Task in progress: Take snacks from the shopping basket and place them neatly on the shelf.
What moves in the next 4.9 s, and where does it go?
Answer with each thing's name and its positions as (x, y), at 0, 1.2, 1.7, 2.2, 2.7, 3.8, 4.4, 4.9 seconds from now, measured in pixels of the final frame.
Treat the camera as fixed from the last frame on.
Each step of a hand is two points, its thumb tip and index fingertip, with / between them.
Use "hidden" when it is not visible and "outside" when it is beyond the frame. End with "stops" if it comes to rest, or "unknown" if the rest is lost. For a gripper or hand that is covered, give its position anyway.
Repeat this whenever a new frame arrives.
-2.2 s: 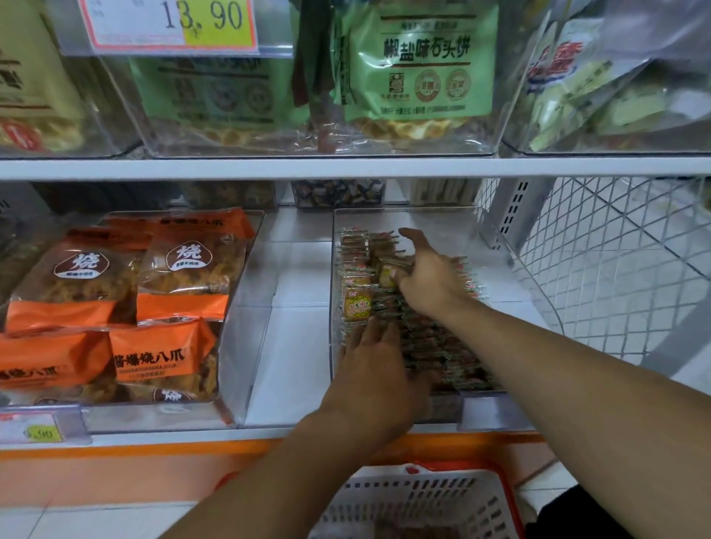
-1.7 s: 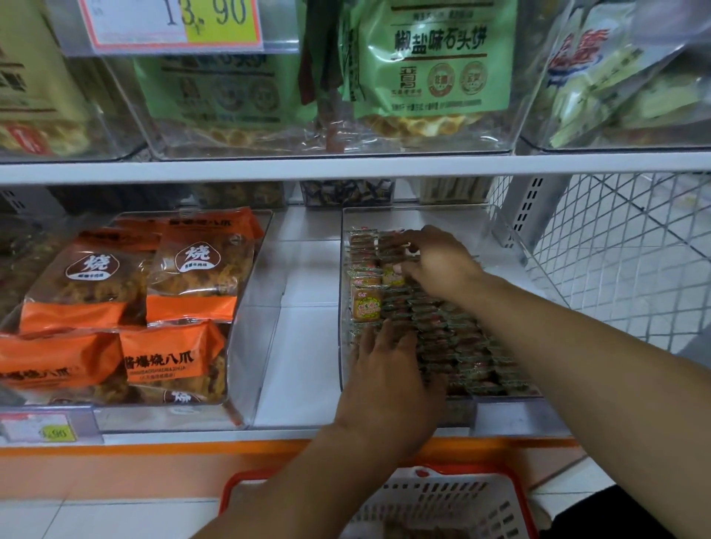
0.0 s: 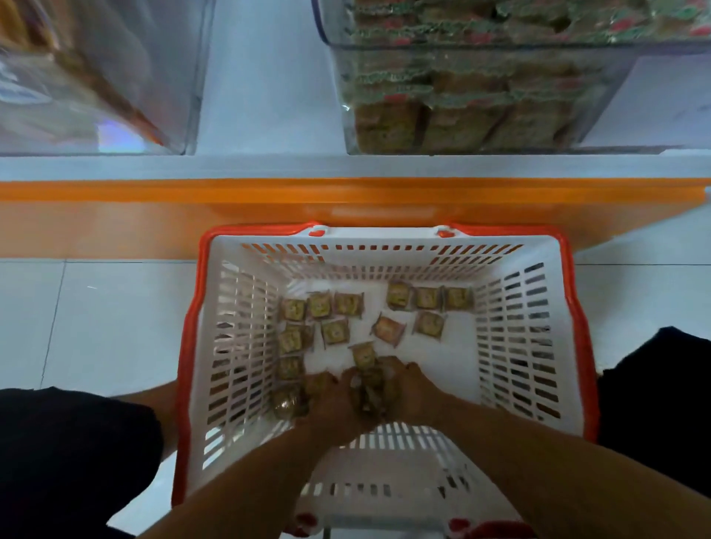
handful of small wrapped snacks: (371, 389) (381, 271) hidden hidden hidden hidden outside outside
left hand: (384, 406)/(357, 365) (362, 191)/(408, 236) unknown
right hand: (380, 410)/(382, 363) (374, 343)/(322, 260) unknown

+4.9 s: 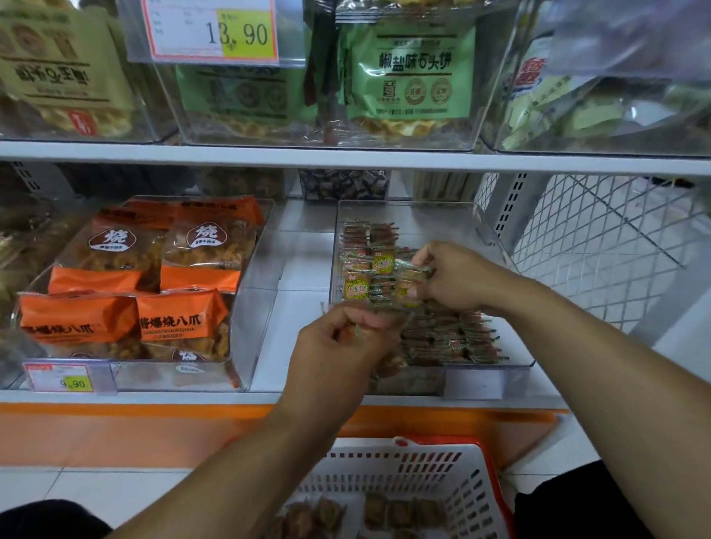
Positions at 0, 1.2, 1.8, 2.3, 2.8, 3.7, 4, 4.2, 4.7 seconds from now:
handful of small wrapped snacks: (372, 345) (365, 358) (344, 342) (352, 344) (334, 336) (352, 343) (397, 341) (407, 335) (398, 334)
small yellow-label snack packet: (409, 289) (387, 276) stops
small stack of wrapped snacks: hidden hidden (380, 289) (368, 306) (380, 304) (397, 306) (432, 253) (419, 240) (406, 243)
left hand: (396, 333)/(389, 332) (345, 342)/(364, 328) (357, 350)/(337, 304) (364, 333)/(373, 313) (331, 301)/(363, 311) (347, 286)/(379, 296) (406, 312)/(413, 291) (407, 306)/(414, 288) (384, 309)/(402, 291)
right hand: (405, 294)/(410, 267) (377, 345)/(374, 326) (385, 309)/(367, 293) (372, 311)/(371, 295) (380, 315)/(367, 290) (392, 331)/(376, 299) (421, 260)/(434, 239) (414, 247)/(426, 225) (419, 246)/(410, 222)

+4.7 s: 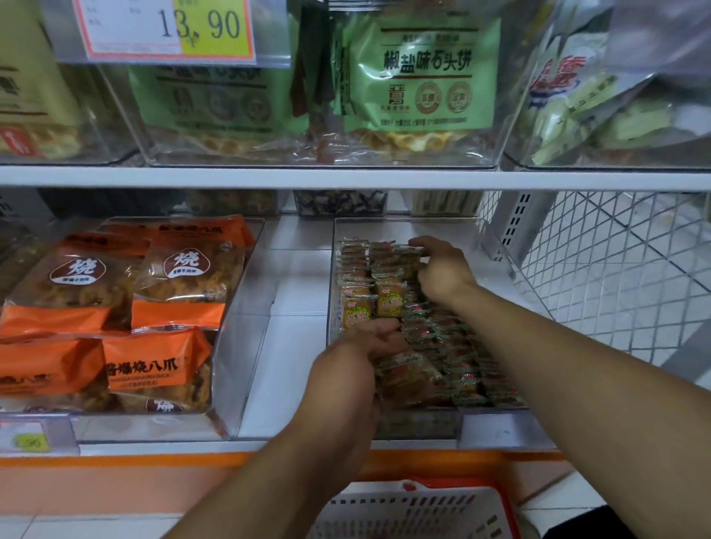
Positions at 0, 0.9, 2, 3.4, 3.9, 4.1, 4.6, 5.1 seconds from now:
handful of small wrapped snacks: (407, 376) (366, 358) (405, 291) (412, 280) stops
left hand: (389, 345)/(410, 324) (357, 358)/(354, 321) (389, 349)/(393, 297) (402, 496)/(394, 494) outside outside outside outside
right hand: (424, 266)/(412, 240) (412, 319)/(427, 281) (408, 287)/(404, 285) (396, 396)/(381, 411) outside outside/(380, 537) outside outside

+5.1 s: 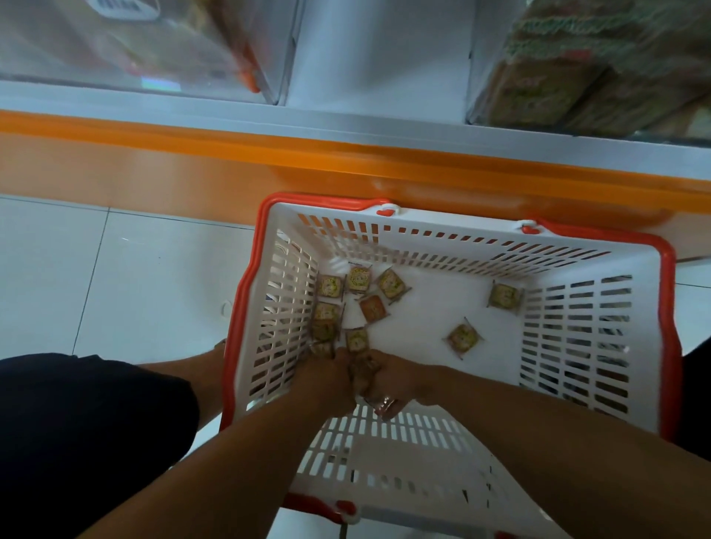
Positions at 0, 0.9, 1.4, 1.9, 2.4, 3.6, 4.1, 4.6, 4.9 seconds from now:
handful of small wrapped snacks: (367, 380) (379, 367) (518, 270) hidden hidden hidden hidden hidden hidden
left hand: (350, 390)/(344, 358) (385, 356)/(392, 353) (528, 265)/(547, 211) unknown
right hand: (367, 393)/(358, 361) (378, 351)/(368, 348) (525, 281)/(538, 198) unknown

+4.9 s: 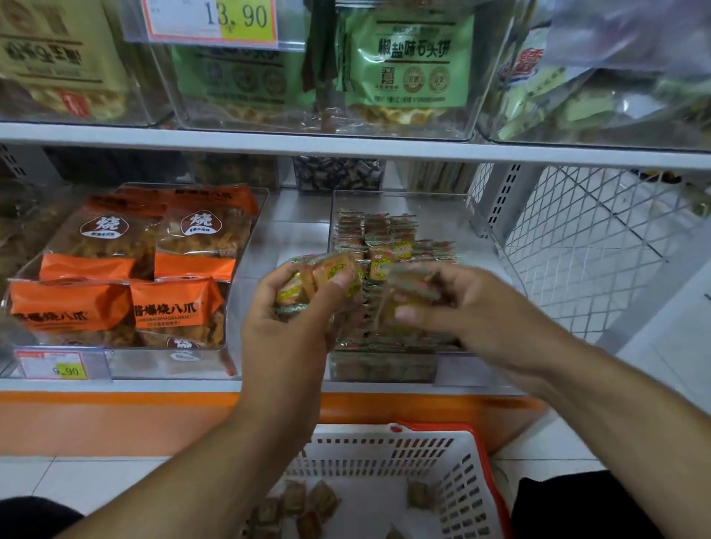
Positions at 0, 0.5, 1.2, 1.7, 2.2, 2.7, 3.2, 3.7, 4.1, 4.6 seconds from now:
handful of small wrapped snacks: (320, 287) (375, 305) (373, 314) (367, 316) (364, 317) (365, 319) (348, 302) (349, 309) (359, 321) (349, 308)
small stack of wrapped snacks: (404, 302) (413, 253) (408, 256) (410, 252) (404, 260) stops
small stack of wrapped snacks: hidden hidden hidden hidden hidden hidden hidden (403, 291) (406, 318) (416, 317)
left hand: (348, 279)/(322, 257) (397, 300)/(376, 284) (388, 311)/(376, 294) (384, 313)/(373, 295) (381, 311)/(368, 296) (381, 312)/(370, 296) (349, 279)/(357, 275) (349, 282)/(362, 275) (361, 286)/(371, 284) (370, 301)/(352, 269)
right hand: (396, 322)/(390, 281) (410, 257)/(417, 232) (424, 257)/(415, 233) (424, 242)/(425, 242) (420, 249)/(417, 231) (390, 258)/(371, 237) (365, 314)/(351, 276) (403, 301)/(379, 261) (428, 316)/(376, 290) (423, 332)/(392, 289)

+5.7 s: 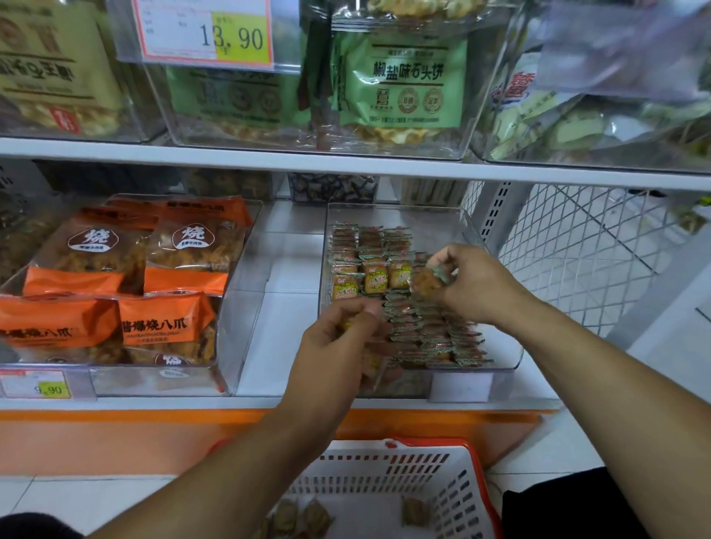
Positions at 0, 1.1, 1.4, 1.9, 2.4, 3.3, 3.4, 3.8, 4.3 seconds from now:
handful of small wrapped snacks: (367, 345) (392, 332) (377, 325) (366, 327) (372, 339) (435, 268) (443, 261) (425, 258) (423, 259)
small stack of wrapped snacks: (429, 281) (422, 248) stops
left hand: (378, 306)/(386, 313) (397, 311)/(373, 249) (387, 318)/(360, 274) (331, 350)/(351, 273) (341, 347)/(368, 267) (405, 291)/(400, 257) (417, 313)/(429, 268) (416, 330)/(394, 275) (396, 321)/(398, 287)
right hand: (418, 289)/(428, 271) (433, 247)/(432, 216) (391, 244)/(383, 260) (404, 333)/(388, 302) (387, 350)/(381, 316) (428, 277)/(424, 248) (443, 270)/(438, 239) (429, 262)/(427, 229) (434, 251)/(425, 215)

